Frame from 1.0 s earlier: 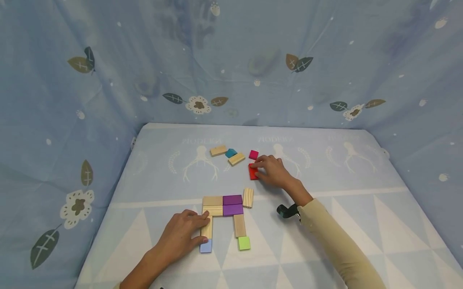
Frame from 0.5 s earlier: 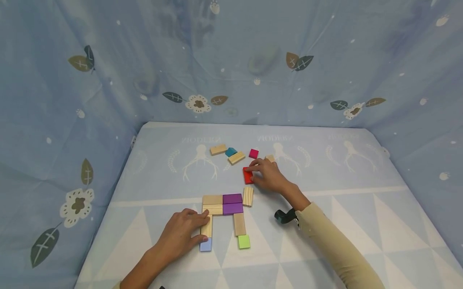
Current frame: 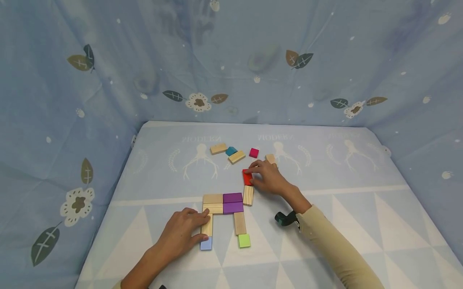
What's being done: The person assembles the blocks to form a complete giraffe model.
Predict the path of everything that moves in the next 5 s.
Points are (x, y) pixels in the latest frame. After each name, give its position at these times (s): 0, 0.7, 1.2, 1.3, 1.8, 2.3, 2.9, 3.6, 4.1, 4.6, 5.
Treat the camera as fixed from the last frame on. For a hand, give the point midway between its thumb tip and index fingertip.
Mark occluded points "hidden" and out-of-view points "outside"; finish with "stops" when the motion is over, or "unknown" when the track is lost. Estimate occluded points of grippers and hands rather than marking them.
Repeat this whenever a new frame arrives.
plain wooden block: (237, 157) (237, 157) (235, 154) (237, 152) (241, 156) (244, 160) stops
plain wooden block: (271, 159) hidden hidden hidden hidden hidden hidden hidden (287, 148) (244, 141) (242, 145)
small magenta square block: (254, 153) hidden hidden hidden hidden hidden (255, 154) (283, 165) stops
right hand: (246, 177) (239, 161) (233, 155) (234, 152) (238, 155) (240, 158) (248, 151) (280, 165) (284, 148) (242, 141) (239, 144)

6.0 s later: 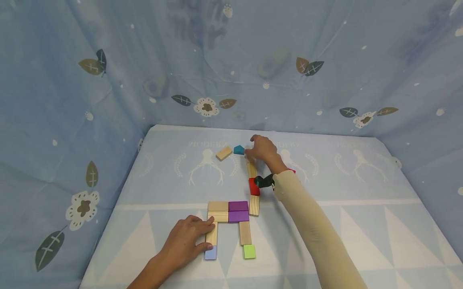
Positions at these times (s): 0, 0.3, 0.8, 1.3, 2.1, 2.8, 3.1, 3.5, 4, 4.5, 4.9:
small magenta square block: (293, 172) (292, 172) (290, 172) (262, 143) (246, 145) stops
teal pointed block: (239, 150) (239, 150) (239, 150) (239, 150) (239, 150) (239, 150) (239, 150) (238, 147) (254, 137) (259, 142) (262, 141)
right hand: (246, 146) (258, 149) (288, 175) (259, 145) (247, 141) (248, 145) (243, 142) (234, 148) (250, 133) (260, 141) (263, 142)

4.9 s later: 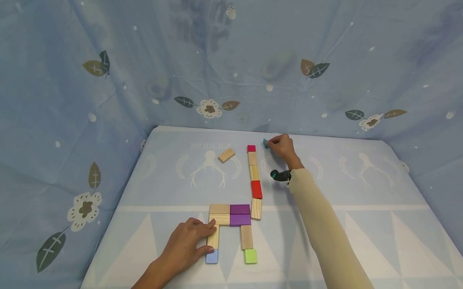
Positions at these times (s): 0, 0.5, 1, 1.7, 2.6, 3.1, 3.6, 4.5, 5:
plain wooden block: (226, 155) (226, 155) (226, 155) (226, 155) (226, 155) (226, 155) (226, 155) (217, 161) (198, 198)
right hand: (266, 144) (261, 144) (263, 146) (259, 146) (279, 160) (249, 219) (245, 242) (245, 241) unknown

